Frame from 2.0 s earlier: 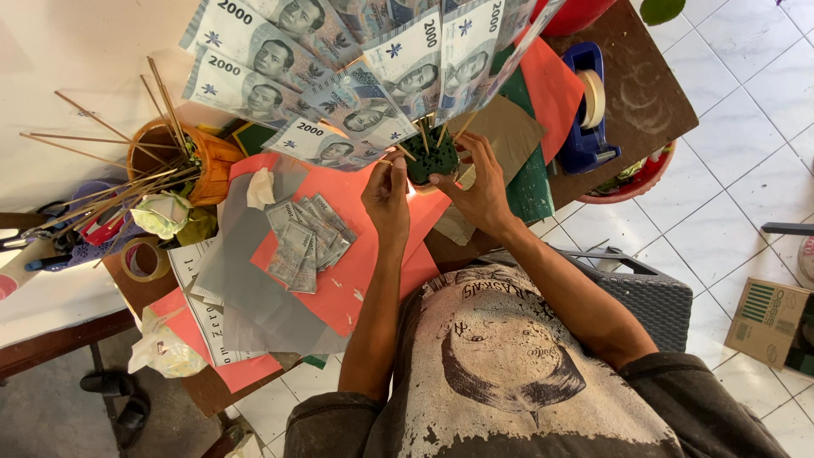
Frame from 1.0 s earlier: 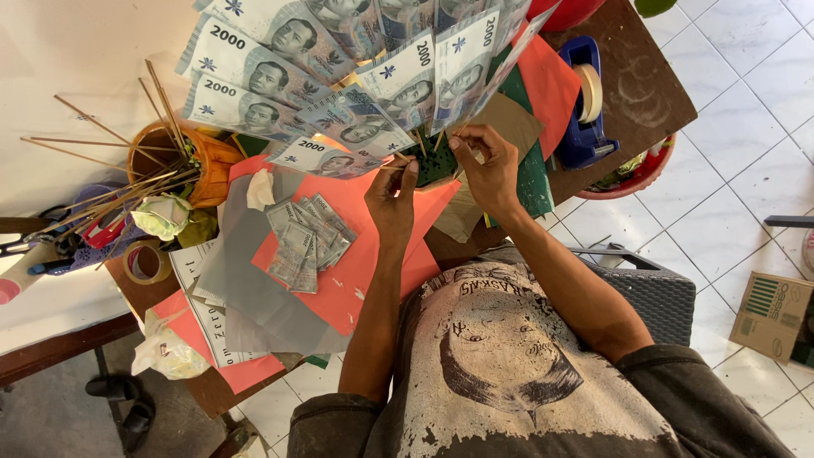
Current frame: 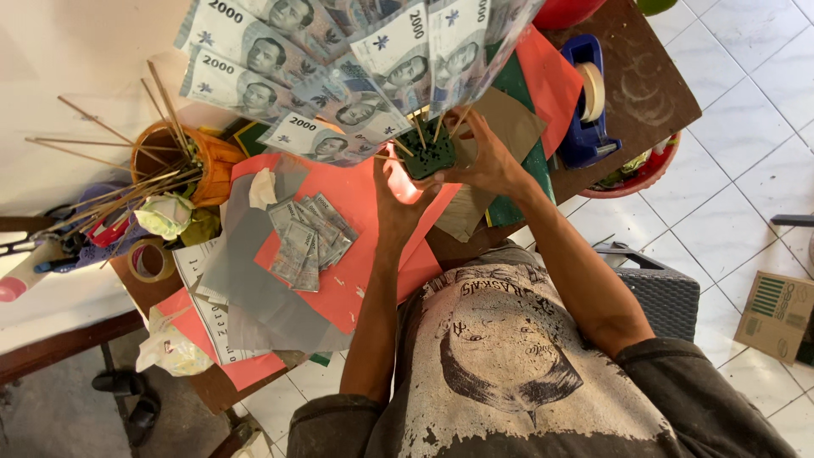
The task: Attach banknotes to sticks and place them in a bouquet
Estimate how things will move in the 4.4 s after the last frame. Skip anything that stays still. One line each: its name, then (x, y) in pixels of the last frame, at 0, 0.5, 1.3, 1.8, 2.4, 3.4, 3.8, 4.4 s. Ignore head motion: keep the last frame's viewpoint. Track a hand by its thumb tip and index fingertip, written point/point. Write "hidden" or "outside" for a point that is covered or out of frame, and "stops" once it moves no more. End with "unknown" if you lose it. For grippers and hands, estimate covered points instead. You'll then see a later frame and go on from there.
banknote bouquet on foam and cardboard base: (401, 102) (402, 108) (409, 109) (406, 113) (397, 130) (412, 168) (434, 169) (476, 183)
left hand: (441, 186)/(382, 147) (437, 191)/(391, 157) (452, 188)/(409, 148) (456, 191)/(412, 147) (446, 224)/(406, 177) (419, 227)/(400, 205) (415, 222)/(405, 213) (373, 211)/(375, 204)
right hand: (432, 178)/(447, 106) (436, 184)/(446, 125) (421, 198)/(422, 127) (422, 197)/(422, 127) (419, 229)/(432, 152) (446, 226)/(445, 201) (465, 233)/(463, 204) (505, 248)/(504, 215)

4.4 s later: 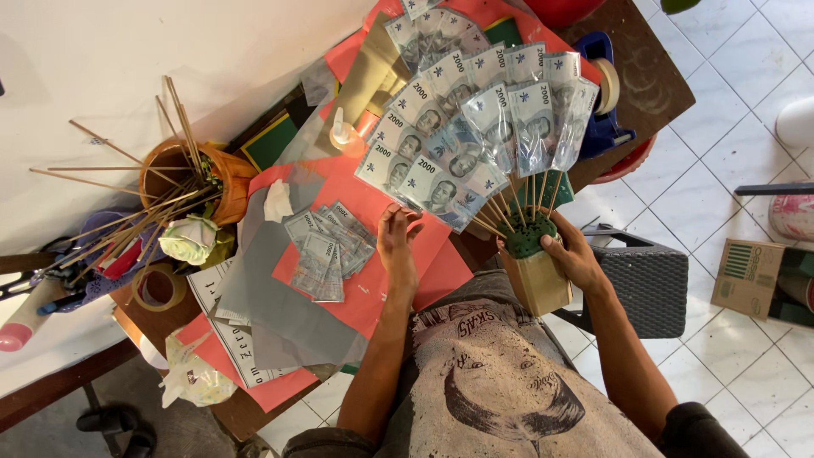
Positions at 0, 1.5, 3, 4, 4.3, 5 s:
banknote bouquet on foam and cardboard base: (502, 178) (487, 178) (450, 163) stops
clear pump bottle: (348, 135) (348, 135) (295, 148) (302, 153) stops
left hand: (401, 215)/(400, 207) (437, 231)/(439, 231) (318, 147)/(270, 125) (433, 204)/(435, 201) (432, 207)/(437, 203) (421, 213)/(420, 207)
right hand: (538, 240)/(530, 208) (513, 239)/(512, 209) (488, 199)/(492, 195) (480, 195)/(480, 202) (479, 195)/(481, 200) (471, 219)/(496, 203)

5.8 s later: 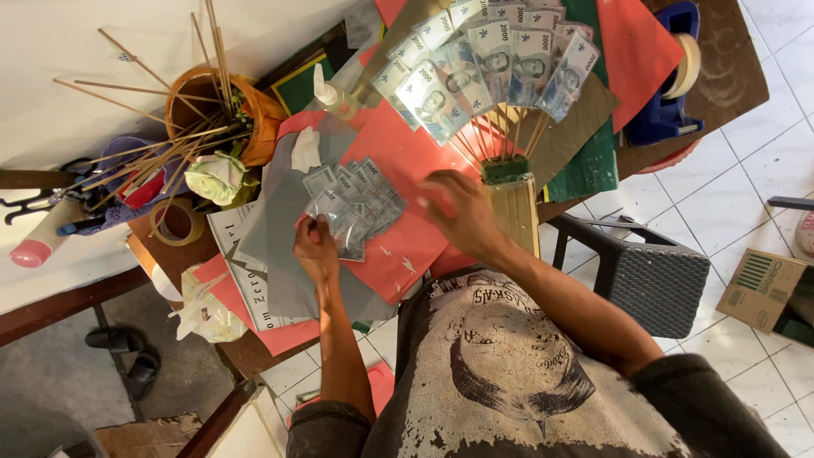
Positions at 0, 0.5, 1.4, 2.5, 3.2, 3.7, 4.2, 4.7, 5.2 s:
2000 banknote in plastic sleeve: (340, 225) (361, 215) (367, 218) (360, 212) (369, 208) (368, 202) (374, 197) (362, 190) (383, 179)
thin bamboo stick: hidden hidden (162, 157) hidden (391, 197) (410, 187) (409, 211) (399, 214) (411, 204)
left hand: (321, 220)/(318, 221) (303, 218)/(291, 204) (122, 171)/(124, 164) (136, 300)/(166, 298) (381, 224)/(345, 208) (369, 219)/(368, 217) (384, 217)/(387, 220) (375, 207)/(374, 210) (397, 202)/(393, 204)
right hand: (418, 202)/(418, 184) (380, 216)/(375, 206) (391, 222)/(388, 216) (370, 227)/(368, 223) (402, 227)/(404, 225) (400, 219)/(403, 224) (421, 226)/(423, 240) (430, 222)/(430, 227) (440, 233)/(445, 232)

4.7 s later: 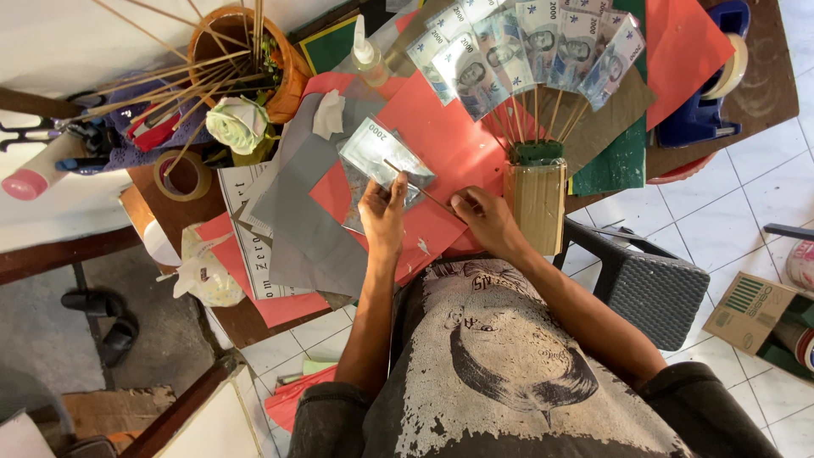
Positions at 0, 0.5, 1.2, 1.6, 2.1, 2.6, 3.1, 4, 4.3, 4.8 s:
2000 banknote in plastic sleeve: (387, 160) (408, 151) (557, 186) (548, 182) (592, 176) (619, 173) (615, 171) (594, 173) (610, 169) (671, 79)
thin bamboo stick: (421, 190) (436, 180) (555, 230) (556, 226) (594, 221) (605, 222) (602, 224) (601, 216) (606, 216) (605, 127)
left hand: (397, 181)/(394, 184) (420, 177)/(415, 179) (559, 207)/(556, 195) (558, 202)/(551, 196) (601, 194)/(574, 214) (615, 197)/(604, 200) (611, 196)/(602, 180) (612, 190)/(606, 192) (618, 199)/(605, 186) (571, 185)/(516, 144)
right hand: (454, 200)/(452, 206) (465, 211)/(470, 211) (718, 121)/(717, 125) (721, 143)/(715, 148) (706, 158)/(698, 157) (618, 190)/(624, 192) (614, 187)/(622, 191) (608, 234)/(605, 234) (599, 229)/(596, 225) (611, 125)/(603, 121)

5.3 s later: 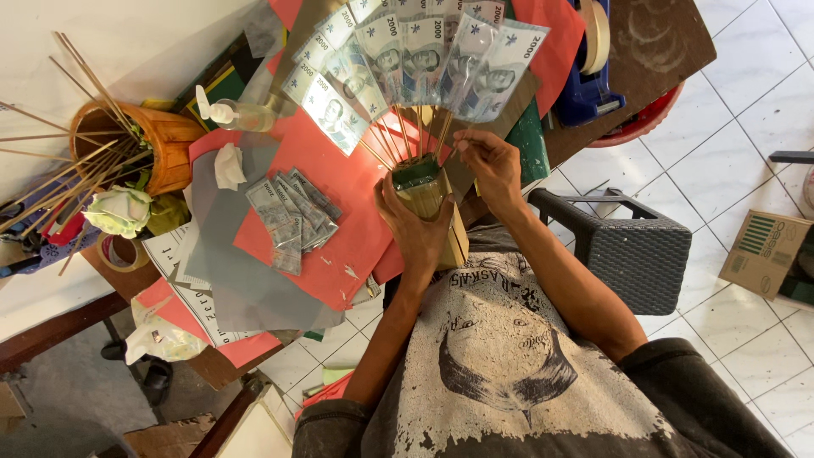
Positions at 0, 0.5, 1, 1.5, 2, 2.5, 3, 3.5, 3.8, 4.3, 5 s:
2000 banknote in plastic sleeve: (504, 71) (506, 79) (499, 85) (491, 86) (492, 89) (484, 87) (480, 97) (481, 96) (486, 95) (492, 89) (486, 94)
thin bamboo stick: (459, 145) (457, 148) (453, 152) (449, 147) (449, 148) (446, 146) (445, 153) (444, 154) (452, 148) stops
left hand: (452, 197)/(387, 172) (441, 206)/(375, 186) (438, 206)/(378, 188) (439, 206)/(377, 189) (436, 205)/(375, 188) (434, 204)/(374, 188) (436, 205)/(375, 187) (436, 202)/(376, 185) (450, 202)/(387, 180) stops
right hand: (462, 142)/(458, 134) (453, 148)/(450, 140) (448, 152)/(446, 145) (444, 155)/(440, 150) (444, 154)/(442, 151) (443, 154)/(440, 152) (440, 160)/(435, 159) (440, 160)/(436, 159) (448, 158)/(446, 158) (454, 147)/(449, 153) (448, 154)/(443, 162)

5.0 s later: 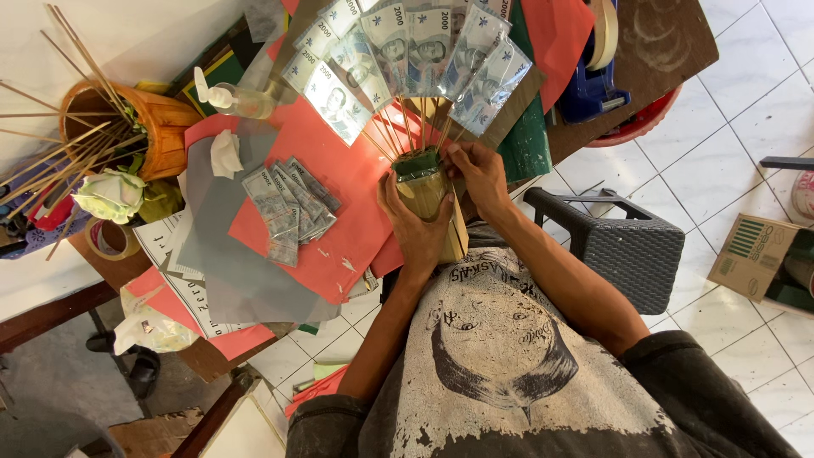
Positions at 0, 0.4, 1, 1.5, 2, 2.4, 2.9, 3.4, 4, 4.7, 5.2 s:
banknote bouquet on foam and cardboard base: (411, 112) (412, 117) (416, 130) stops
2000 banknote in plastic sleeve: (491, 87) (489, 101) (497, 121) stops
thin bamboo stick: hidden hidden hidden hidden hidden hidden hidden (40, 179) (63, 174) (234, 310) (314, 240)
left hand: (453, 194)/(392, 171) (445, 208)/(391, 185) (456, 217)/(398, 191) (209, 209)/(225, 211) (25, 175)/(20, 163) (19, 186)/(2, 166) outside outside (52, 182)/(44, 179) (186, 305)/(182, 309) (277, 220)/(247, 214)
right hand: (451, 146)/(446, 155) (495, 24)/outside (498, 11)/outside (451, 227)/(446, 218) (433, 237)/(434, 231) (416, 254)/(419, 247) (399, 250)/(404, 246) (394, 249)/(400, 241) (393, 245)/(397, 238) (314, 308)/(305, 272) (334, 255)/(341, 265)

